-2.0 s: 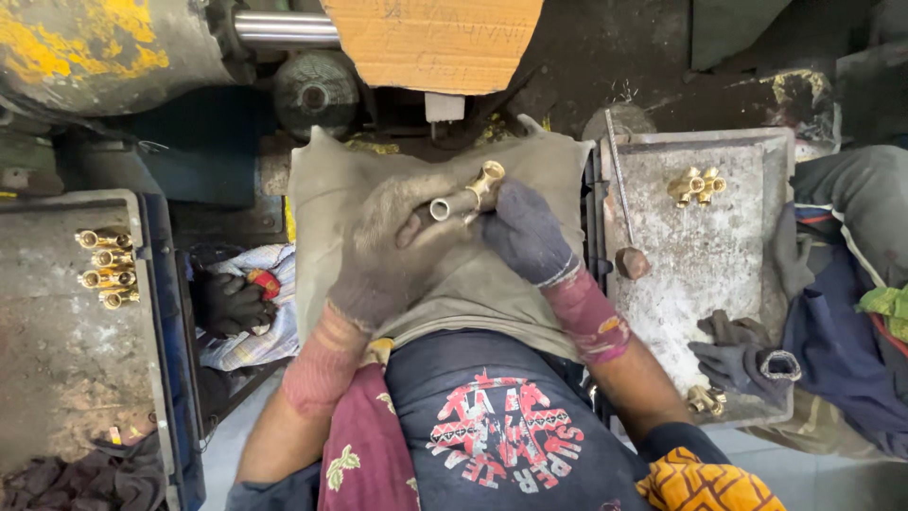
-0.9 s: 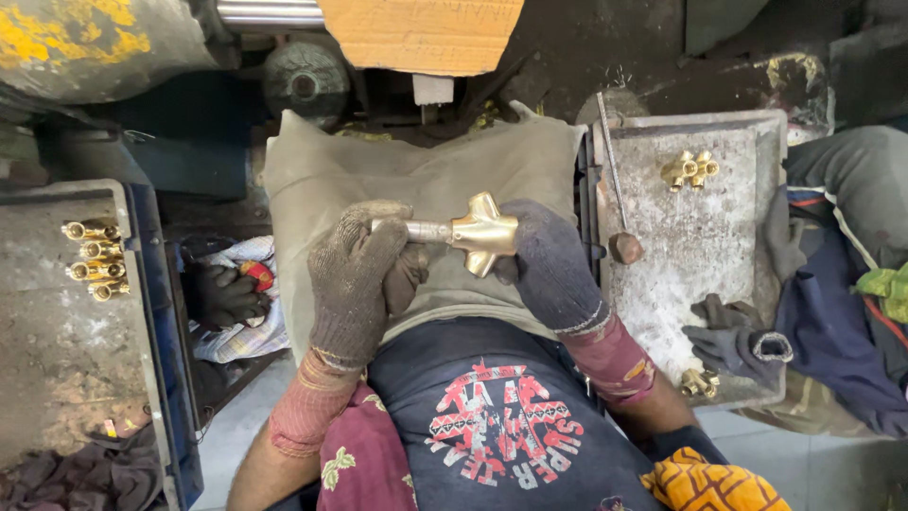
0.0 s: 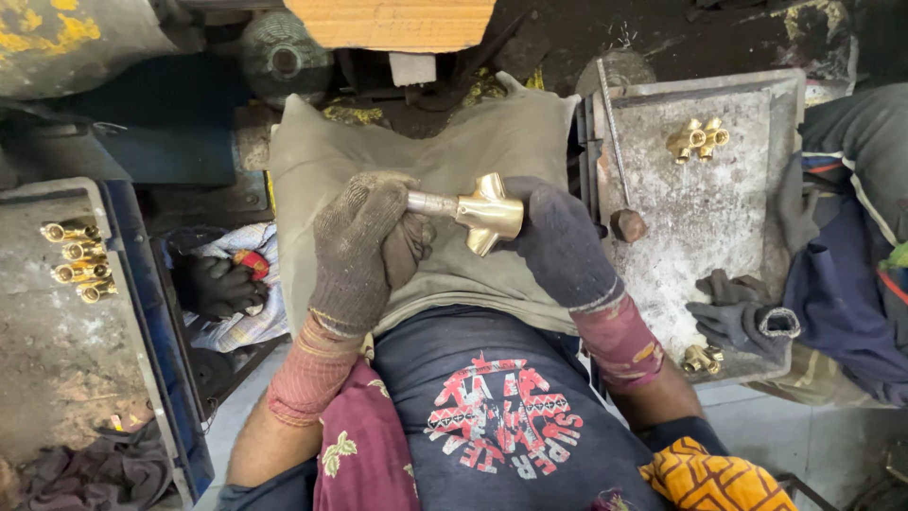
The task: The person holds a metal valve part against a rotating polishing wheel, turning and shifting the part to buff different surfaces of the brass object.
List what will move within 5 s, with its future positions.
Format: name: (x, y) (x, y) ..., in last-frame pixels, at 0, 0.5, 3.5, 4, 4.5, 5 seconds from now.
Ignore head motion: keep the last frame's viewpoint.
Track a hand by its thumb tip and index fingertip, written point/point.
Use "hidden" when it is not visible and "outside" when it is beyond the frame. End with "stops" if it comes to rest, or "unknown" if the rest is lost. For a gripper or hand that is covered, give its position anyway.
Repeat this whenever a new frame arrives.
brass valve body: (490, 213) (499, 270) hidden hidden hidden hidden
short steel pipe handle: (428, 204) (455, 204) (591, 198) (434, 212) (366, 232) (317, 259)
brass valve body: (95, 290) (95, 290) (95, 290) (95, 290) (33, 352) outside
left hand: (394, 192)/(413, 193) (432, 197)/(440, 172) (385, 75)/(373, 49) (87, 261)/(73, 255) (87, 307)/(98, 311) (74, 351)/(76, 338)
right hand: (509, 213)/(495, 190) (506, 276)/(492, 225) (589, 185)/(575, 173) (405, 231)/(410, 211) (363, 241)/(359, 220) (322, 269)/(311, 240)

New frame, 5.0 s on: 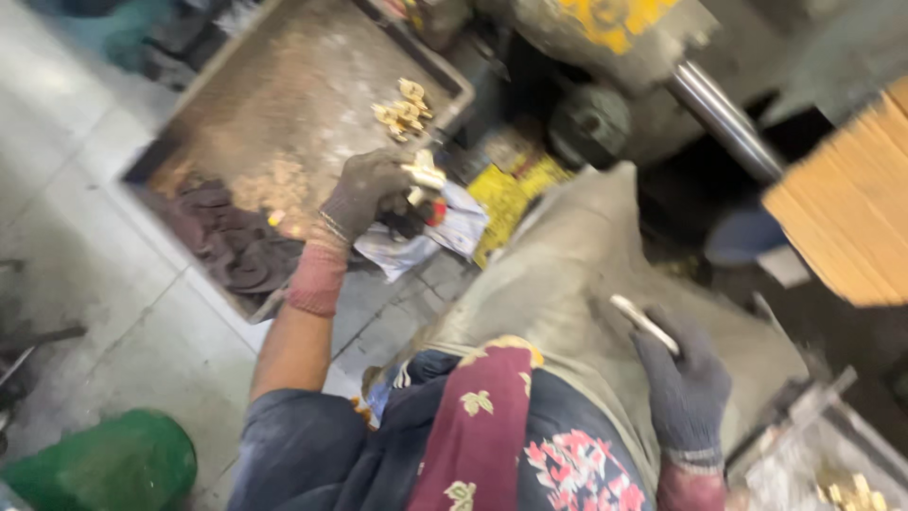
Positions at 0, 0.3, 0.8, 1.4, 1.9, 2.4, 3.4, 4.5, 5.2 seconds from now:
short steel pipe handle: (645, 325) (624, 332) (614, 342) (646, 352) (673, 360) (694, 431) (696, 445) (717, 438) (696, 440)
brass valve body: (423, 176) (547, 302) (571, 330) (572, 328) (643, 316) (696, 372) (709, 385) (707, 374) (693, 386)
left hand: (408, 188)/(415, 181) (537, 309)/(544, 296) (570, 354)/(572, 321) (570, 345)/(576, 311) (653, 287)/(663, 291) (726, 355)/(767, 359) (743, 370)/(783, 375) (764, 358)/(773, 366) (714, 356)/(741, 367)
right hand: (644, 336)/(656, 310) (635, 345)/(645, 320) (615, 352)/(621, 318) (606, 338)/(603, 326) (702, 391)/(656, 382) (711, 457)/(659, 396) (707, 468)/(662, 405) (745, 472)/(670, 402) (697, 459)/(659, 403)

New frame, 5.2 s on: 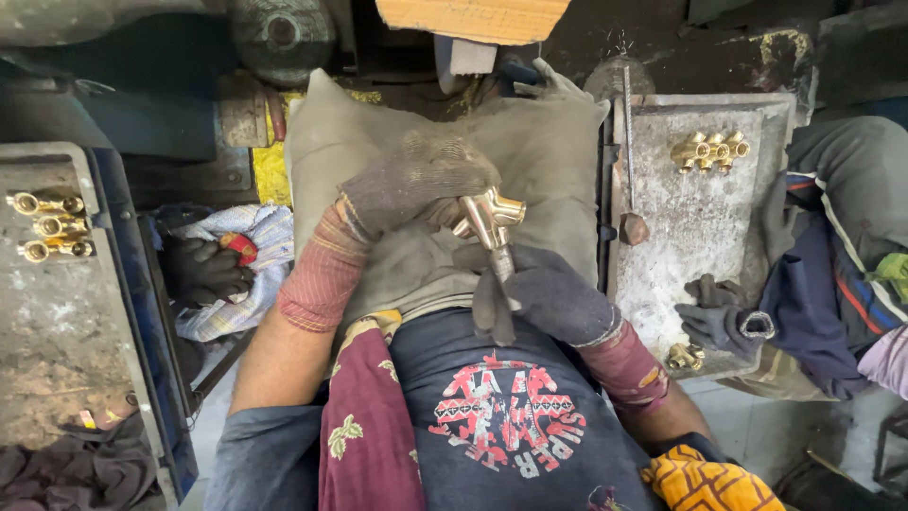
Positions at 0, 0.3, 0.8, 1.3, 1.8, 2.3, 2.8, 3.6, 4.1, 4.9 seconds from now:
short steel pipe handle: (505, 275) (500, 280) (506, 281) (521, 236) (513, 183) (500, 123) (495, 107) (488, 102) (483, 102) (476, 104)
brass valve body: (490, 217) (488, 220) (494, 216) (486, 188) (467, 157) (456, 120) (451, 110) (451, 105) (447, 107) (443, 106)
left hand: (466, 190)/(490, 180) (459, 194)/(489, 185) (468, 192)/(498, 180) (467, 172)/(482, 162) (428, 127)/(435, 106) (431, 79)/(464, 108) (422, 75)/(458, 102) (423, 72)/(458, 103) (419, 73)/(457, 103) (419, 71)/(452, 98)
right hand: (509, 298)/(466, 269) (509, 293)/(457, 266) (512, 294)/(456, 273) (509, 257)/(501, 223) (513, 188)/(515, 160) (499, 117)/(493, 109) (489, 98)/(485, 96) (488, 92)/(484, 95) (482, 100)/(480, 98) (474, 101)/(475, 98)

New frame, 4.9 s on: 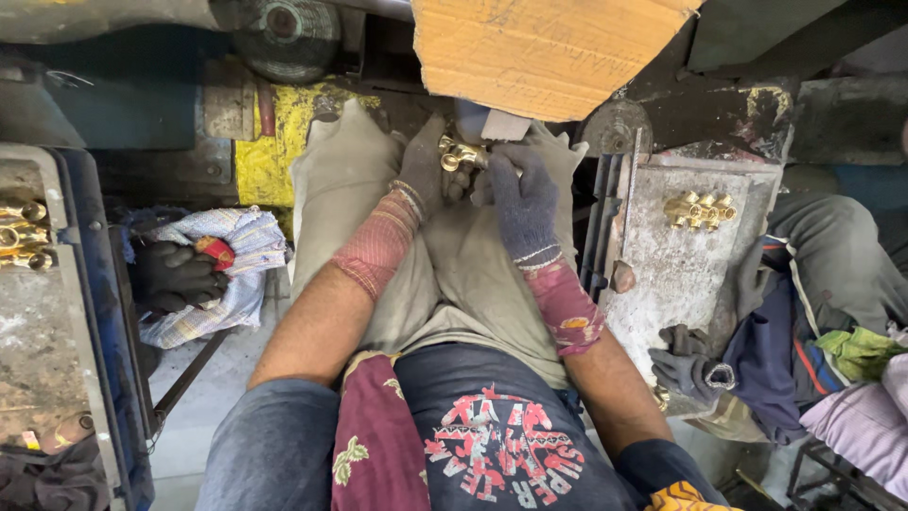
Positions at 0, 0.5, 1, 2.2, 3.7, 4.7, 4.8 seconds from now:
short steel pipe handle: (497, 163) (494, 162) hidden (549, 331) (542, 325) (539, 347) (532, 353)
brass valve body: (460, 155) (461, 153) (470, 179) (546, 262) (549, 272) (541, 279) (540, 285)
left hand: (436, 112)/(468, 144) (438, 107)/(467, 142) (443, 127)/(482, 155) (560, 192)/(568, 209) (568, 237)/(586, 227) (563, 249)/(577, 231) (558, 255)/(574, 234)
right hand: (496, 162)/(496, 157) (497, 160)/(501, 156) (509, 199)/(506, 188) (532, 370)/(548, 296) (527, 358)/(538, 315) (548, 356)/(529, 327) (540, 360)/(515, 337)

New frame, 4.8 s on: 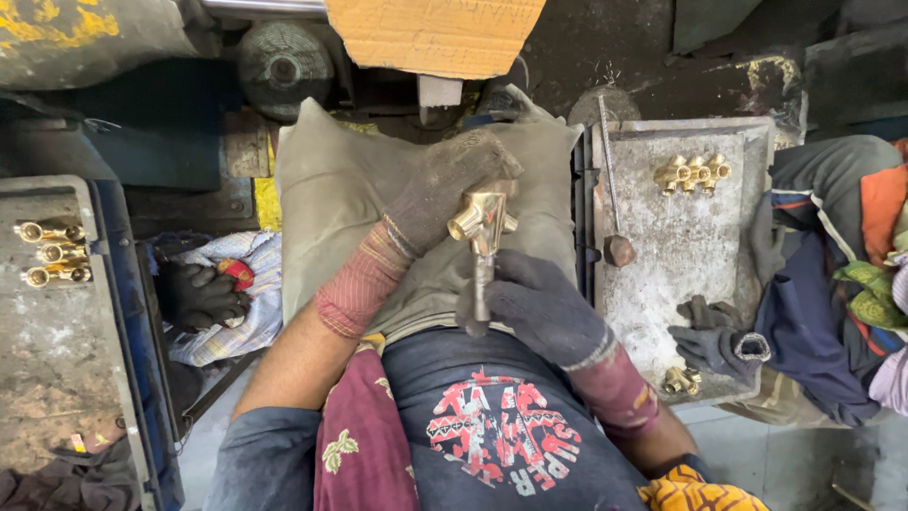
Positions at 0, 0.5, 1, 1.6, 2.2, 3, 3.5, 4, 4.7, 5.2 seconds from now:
short steel pipe handle: (482, 285) (456, 258) (400, 251) (370, 190) (371, 129) (374, 130) (372, 131) (372, 131) (386, 136) (386, 135)
brass valve body: (482, 220) (500, 220) (470, 225) (433, 180) (415, 130) stops
left hand: (499, 192)/(507, 167) (418, 223)/(426, 220) (411, 274)/(417, 261) (377, 206)/(373, 178) (361, 122)/(370, 120) (364, 119)/(375, 132) (364, 119)/(369, 123) (365, 118)/(374, 127) (375, 122)/(385, 138) (378, 118)/(388, 144)
right hand: (487, 288)/(467, 275) (457, 279)/(458, 251) (498, 232)/(478, 204) (443, 200)/(431, 175) (440, 141)/(425, 140) (438, 142)/(422, 144) (435, 148)/(421, 149) (442, 142)/(423, 145) (435, 133)/(409, 139) (424, 142)/(404, 143)

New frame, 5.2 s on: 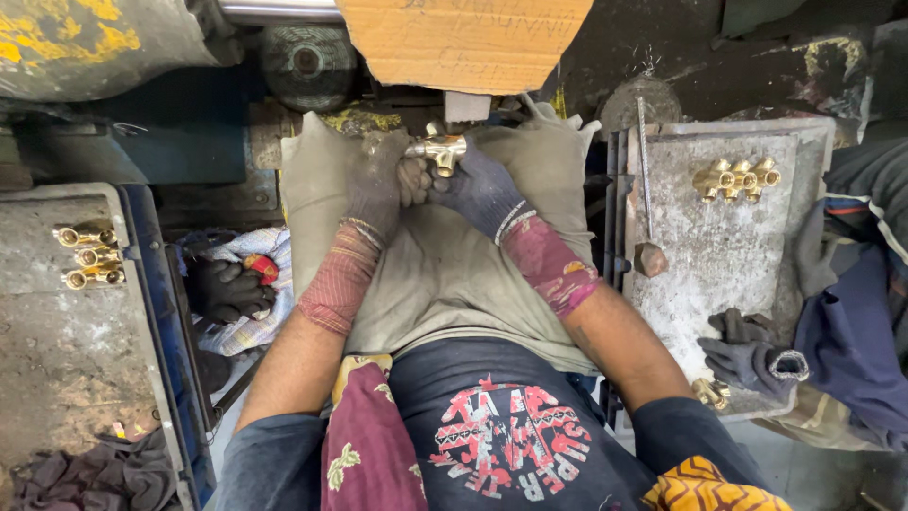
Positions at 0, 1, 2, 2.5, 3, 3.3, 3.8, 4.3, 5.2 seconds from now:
brass valve body: (444, 149) (442, 148) (448, 149) (448, 147) (447, 150) (448, 148) (444, 150) (441, 164) (468, 222)
left hand: (403, 133)/(413, 161) (399, 132)/(409, 164) (411, 139)/(419, 158) (423, 148)/(424, 139) (415, 137)/(416, 151) (405, 143)/(414, 153) (404, 137)/(413, 161) (378, 143)/(389, 175) (418, 150)/(440, 139)
right hand: (451, 155)/(429, 154) (462, 140)/(442, 153) (465, 146)/(438, 151) (442, 168)/(432, 160) (450, 155)/(434, 155) (456, 154)/(439, 154) (462, 144)/(437, 151) (459, 159)/(439, 168) (474, 242)/(474, 205)

